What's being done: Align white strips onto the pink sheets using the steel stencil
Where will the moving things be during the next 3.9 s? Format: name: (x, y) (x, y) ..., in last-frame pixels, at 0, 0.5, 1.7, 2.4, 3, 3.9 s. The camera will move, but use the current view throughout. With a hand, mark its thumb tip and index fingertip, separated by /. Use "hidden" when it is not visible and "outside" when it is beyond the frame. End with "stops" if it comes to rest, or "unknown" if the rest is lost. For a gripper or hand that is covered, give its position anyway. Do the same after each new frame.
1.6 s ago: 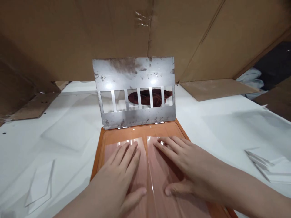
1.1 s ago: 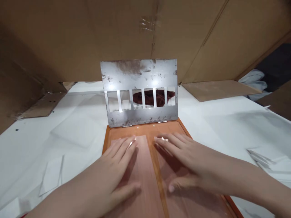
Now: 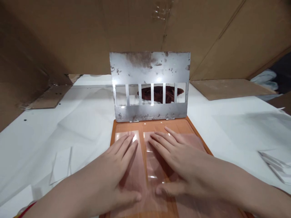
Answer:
translucent pink sheet: (156, 170) (156, 171) (158, 163) (156, 163) (156, 165) (156, 167)
translucent pink sheet: (183, 176) (185, 177) (184, 183) (182, 184) (181, 174) (181, 174)
left hand: (138, 192)/(136, 141) (136, 198)/(135, 140) (137, 194)/(137, 141) (125, 184)/(131, 142) (128, 185)/(126, 146) (122, 187)/(127, 144)
right hand: (156, 198)/(147, 141) (162, 210)/(148, 140) (149, 169)/(147, 134) (145, 162)/(144, 138) (140, 183)/(142, 143) (132, 166)/(136, 138)

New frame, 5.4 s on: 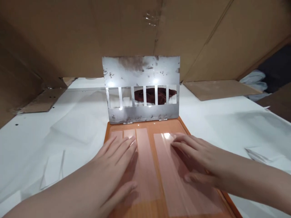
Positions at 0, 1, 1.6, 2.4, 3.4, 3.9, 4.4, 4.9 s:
translucent pink sheet: (146, 165) (152, 161) (144, 162) (151, 134) stops
translucent pink sheet: hidden (165, 166) (159, 161) (159, 131) (163, 156) (164, 156) stops
translucent pink sheet: hidden (188, 178) (192, 186) (192, 174) (187, 163) (184, 161) (186, 159) (188, 160)
translucent pink sheet: hidden (206, 181) (210, 189) (204, 173) (208, 187) (197, 161) (197, 157) (198, 158)
left hand: (133, 185)/(140, 146) (161, 171)/(156, 140) (159, 169)/(157, 134) (188, 179)/(179, 147) (178, 172)/(172, 136) (177, 169)/(170, 133) stops

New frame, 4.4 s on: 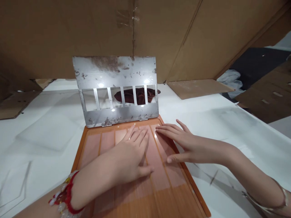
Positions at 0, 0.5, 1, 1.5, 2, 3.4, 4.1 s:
translucent pink sheet: (172, 156) (172, 157) (172, 157) (172, 157) (172, 158) (172, 157) (166, 150)
left hand: (152, 170)/(149, 134) (153, 172)/(149, 134) (153, 171)/(148, 135) (152, 170)/(149, 135) (152, 170)/(149, 135) (149, 166)/(148, 135) (106, 74)/(95, 43)
right hand: (162, 160)/(155, 130) (159, 152)/(153, 132) (159, 152)/(153, 132) (159, 152)/(153, 132) (159, 151)/(153, 132) (161, 149)/(156, 132) (167, 141)/(159, 128)

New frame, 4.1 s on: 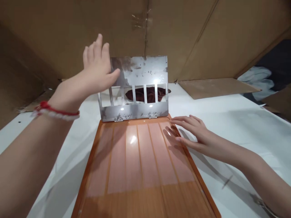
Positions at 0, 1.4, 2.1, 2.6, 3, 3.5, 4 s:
slotted steel stencil: (133, 88) (136, 87) (139, 87) (140, 88) (140, 88) (140, 88) (133, 88)
left hand: (120, 72)/(111, 45) (120, 64)/(118, 60) (121, 66)/(117, 61) (123, 65)/(121, 59) (122, 65)/(120, 60) (121, 66)/(119, 61) (108, 57)/(102, 52)
right hand: (176, 137)/(168, 125) (151, 194)/(137, 191) (132, 202)/(118, 199) (131, 200)/(114, 195) (130, 201)/(112, 197) (131, 200)/(108, 197) unknown

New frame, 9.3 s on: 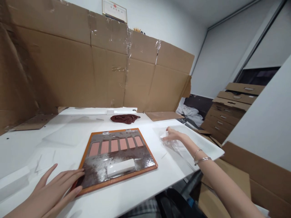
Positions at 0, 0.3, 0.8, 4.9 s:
white strip: hidden hidden (165, 140) (97, 148)
right hand: (164, 137)/(165, 134) (164, 137)/(165, 134) (163, 138)/(164, 134) (95, 142)/(98, 143)

